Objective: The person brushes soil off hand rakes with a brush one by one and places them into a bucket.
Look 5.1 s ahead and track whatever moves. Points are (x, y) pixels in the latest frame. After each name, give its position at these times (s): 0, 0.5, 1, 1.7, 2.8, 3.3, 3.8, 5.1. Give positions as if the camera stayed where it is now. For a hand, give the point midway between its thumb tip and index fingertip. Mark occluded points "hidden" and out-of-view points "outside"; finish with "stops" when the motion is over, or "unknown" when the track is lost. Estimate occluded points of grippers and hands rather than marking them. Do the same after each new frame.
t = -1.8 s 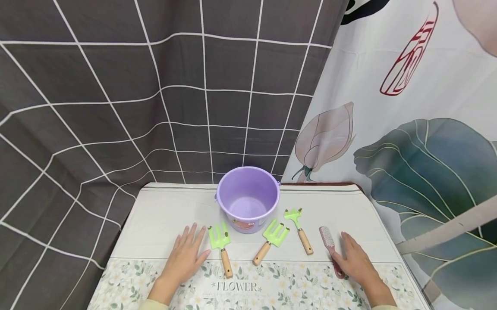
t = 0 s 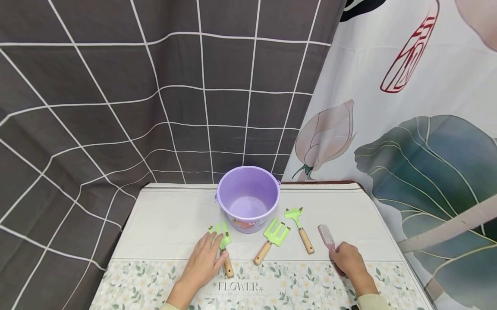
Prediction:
pink cleaning brush: (331, 245) (331, 246) (329, 245) (333, 227) (323, 221) stops
left hand: (227, 246) (224, 246) (215, 243) (208, 240) (215, 249) (223, 255) stops
right hand: (339, 254) (338, 257) (337, 256) (339, 236) (328, 226) stops

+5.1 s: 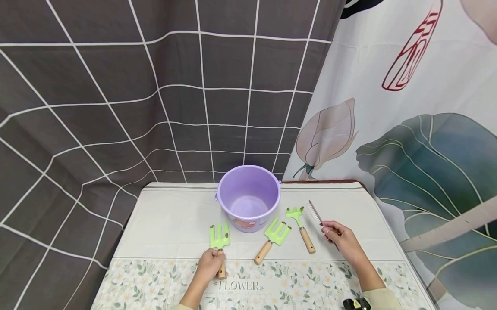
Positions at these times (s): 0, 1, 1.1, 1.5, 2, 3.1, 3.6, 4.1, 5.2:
pink cleaning brush: (322, 222) (320, 223) (320, 223) (320, 223) (321, 223) (318, 209) (314, 203) (308, 202) (318, 215)
green three-pronged hand rake with wooden handle: (220, 245) (212, 240) (211, 240) (206, 234) (201, 226) (211, 198) (224, 193) (246, 196) (280, 213)
left hand: (226, 256) (215, 251) (213, 250) (207, 243) (204, 234) (214, 206) (227, 202) (249, 205) (284, 220)
right hand: (327, 226) (325, 227) (326, 227) (327, 228) (327, 228) (324, 214) (320, 207) (315, 206) (326, 220)

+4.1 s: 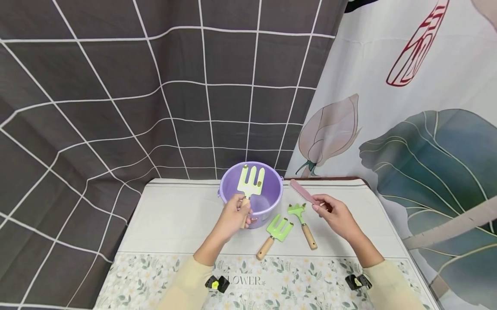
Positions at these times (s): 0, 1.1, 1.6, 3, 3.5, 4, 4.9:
pink cleaning brush: (311, 199) (321, 211) (318, 223) (315, 228) (315, 228) (317, 225) (311, 230)
green three-pronged hand rake with wooden handle: (248, 192) (282, 209) (288, 220) (288, 223) stops
left hand: (251, 201) (286, 217) (291, 225) (292, 232) stops
right hand: (317, 203) (328, 216) (326, 227) (322, 232) (323, 232) (323, 229) (318, 233)

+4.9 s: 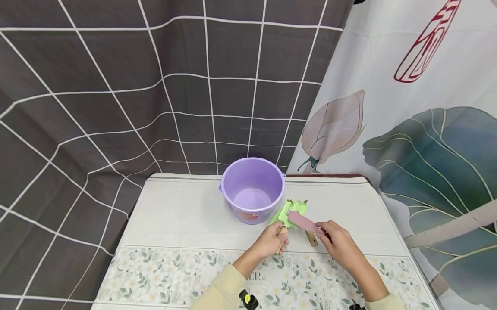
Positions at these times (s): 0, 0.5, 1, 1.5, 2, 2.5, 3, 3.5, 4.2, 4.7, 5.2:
pink cleaning brush: (312, 227) (314, 224) (318, 216) (320, 212) (312, 225) (316, 217) (318, 212) (310, 222) (308, 219) (311, 213) (313, 210)
right hand: (320, 231) (321, 228) (324, 220) (327, 214) (318, 228) (323, 220) (325, 215) (316, 225) (313, 222) (317, 216) (320, 212)

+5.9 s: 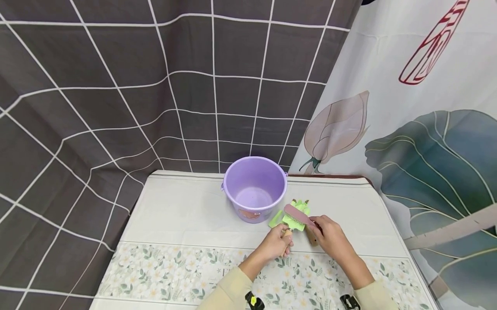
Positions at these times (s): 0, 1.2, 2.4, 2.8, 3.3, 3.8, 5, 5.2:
pink cleaning brush: (308, 220) (318, 209) (311, 212) (317, 208) (320, 210) (325, 211) (322, 217) (315, 224)
right hand: (313, 224) (325, 212) (318, 214) (324, 212) (327, 213) (332, 215) (329, 220) (322, 227)

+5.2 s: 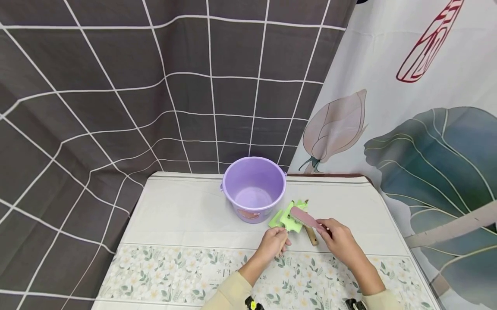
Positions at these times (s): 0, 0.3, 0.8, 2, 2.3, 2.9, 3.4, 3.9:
pink cleaning brush: (315, 224) (311, 228) (316, 221) (316, 216) (313, 220) (321, 211) (310, 221) (307, 221)
right hand: (321, 227) (317, 232) (322, 224) (322, 219) (320, 223) (327, 213) (316, 223) (313, 224)

